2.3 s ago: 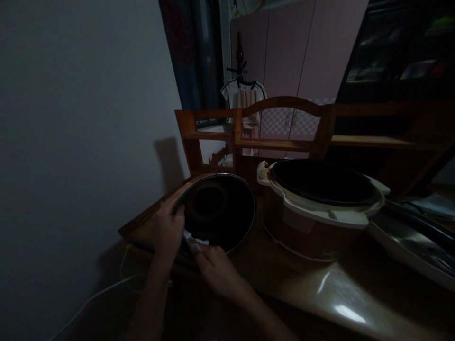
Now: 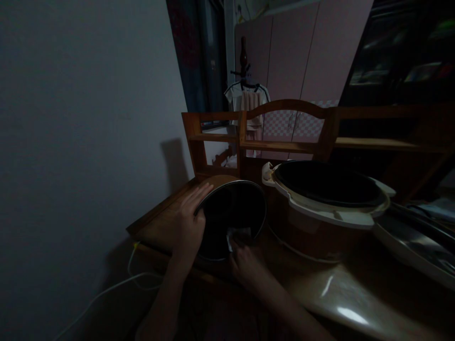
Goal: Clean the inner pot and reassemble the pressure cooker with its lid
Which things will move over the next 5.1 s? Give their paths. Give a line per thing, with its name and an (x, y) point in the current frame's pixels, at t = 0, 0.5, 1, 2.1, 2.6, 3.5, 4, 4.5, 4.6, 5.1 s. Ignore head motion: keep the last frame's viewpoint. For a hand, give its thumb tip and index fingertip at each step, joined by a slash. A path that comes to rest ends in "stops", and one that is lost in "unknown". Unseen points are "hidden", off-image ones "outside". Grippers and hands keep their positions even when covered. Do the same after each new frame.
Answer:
white cleaning wipe: (237, 237) (221, 242) (235, 237) (244, 234) (230, 242) (233, 234) (226, 241) (241, 215) hidden hidden
left hand: (202, 208)/(213, 185) (202, 207)/(214, 183) (200, 207)/(211, 184) (209, 209)/(223, 184) stops
right hand: (232, 254)/(229, 241) (221, 246)/(212, 249) (234, 253)/(232, 259) (243, 258)/(234, 242) (237, 263)/(223, 244) (237, 255)/(225, 244) (238, 259)/(225, 256) (244, 223)/(236, 223) (240, 225)/(233, 224) (222, 236)/(218, 232)

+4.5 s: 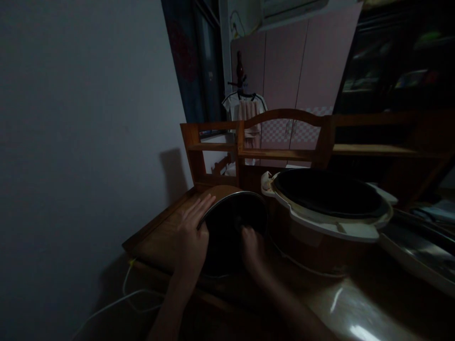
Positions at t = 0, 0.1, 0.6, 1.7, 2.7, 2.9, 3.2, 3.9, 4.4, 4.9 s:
black inner pot: (230, 230) (232, 230) (231, 230) (230, 227) (226, 230) (226, 228) (222, 225) (222, 221) (213, 232) (219, 234)
white cleaning wipe: (241, 225) hidden hidden (214, 257) (222, 263) (221, 262) (220, 260) (213, 259) (194, 274) (225, 261)
left hand: (204, 222)/(217, 196) (204, 223)/(218, 197) (205, 222)/(219, 197) (202, 220)/(213, 197) (199, 221)/(210, 196) (200, 214)/(210, 194) (202, 209)/(195, 186) (194, 236)/(191, 231) (181, 230)/(174, 210) (185, 225)/(185, 204)
right hand: (244, 234)/(236, 235) (241, 237)/(233, 236) (222, 249)/(218, 245) (218, 276)/(207, 255) (233, 287)/(219, 264) (228, 279)/(212, 257) (225, 275)/(211, 255) (215, 276)/(202, 255) (213, 294)/(186, 269) (235, 277)/(219, 265)

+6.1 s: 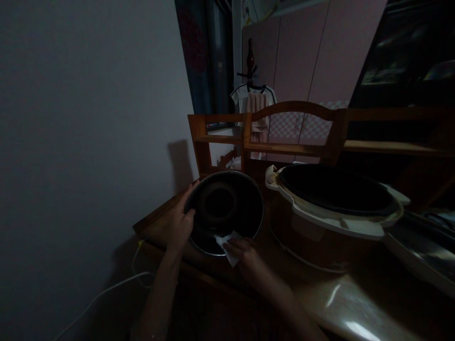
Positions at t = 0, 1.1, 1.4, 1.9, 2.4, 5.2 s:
white cleaning wipe: (229, 245) (212, 244) (227, 243) (231, 241) (239, 235) hidden
left hand: (195, 209)/(196, 184) (197, 213)/(202, 189) (199, 208)/(203, 190) (202, 205)/(205, 189) (205, 204)/(207, 189) (207, 201)/(213, 185)
right hand: (237, 259)/(221, 246) (216, 252)/(206, 252) (229, 254)/(224, 258) (233, 253)/(228, 256) (240, 248)/(235, 244) unknown

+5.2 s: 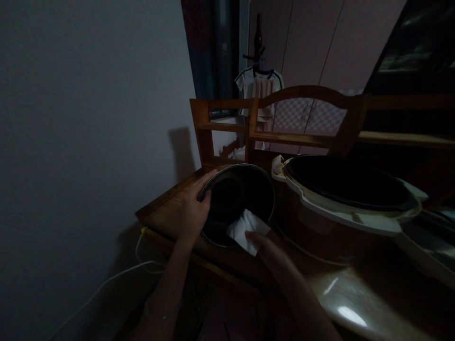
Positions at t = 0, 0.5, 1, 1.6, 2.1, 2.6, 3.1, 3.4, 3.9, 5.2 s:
white cleaning wipe: hidden (249, 229) (239, 231) (224, 238) (228, 239) (230, 246) stops

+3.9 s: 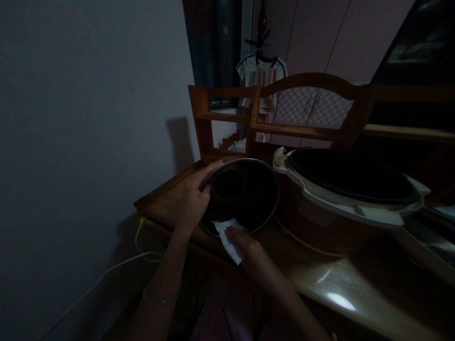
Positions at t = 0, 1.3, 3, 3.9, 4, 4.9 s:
white cleaning wipe: (230, 238) (228, 238) (233, 234) (239, 233) stops
left hand: (212, 184)/(223, 164) (212, 183)/(221, 165) (209, 207)/(205, 194) unknown
right hand: (246, 255)/(224, 233) (246, 249)/(226, 230) (247, 248)/(232, 240) (248, 241)/(235, 224) stops

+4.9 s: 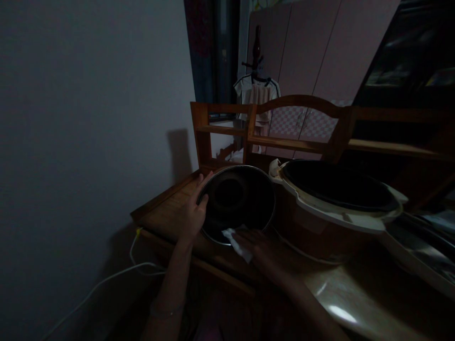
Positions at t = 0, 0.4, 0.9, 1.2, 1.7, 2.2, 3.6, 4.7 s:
white cleaning wipe: (237, 242) (236, 243) (237, 243) (237, 244) (237, 243) (236, 240) (225, 244) (236, 239)
left hand: (210, 194)/(213, 175) (213, 189)/(211, 175) (214, 187)/(213, 175) (213, 188)/(214, 175) (212, 192)/(214, 175) (209, 195)/(215, 177) (206, 202)/(213, 183) (205, 208)/(214, 181)
right hand: (247, 250)/(230, 235) (249, 249)/(230, 235) (247, 250)/(231, 235) (247, 251)/(231, 235) (243, 256)/(230, 236) (251, 255)/(232, 237) (238, 260)/(214, 242) (241, 248)/(236, 249)

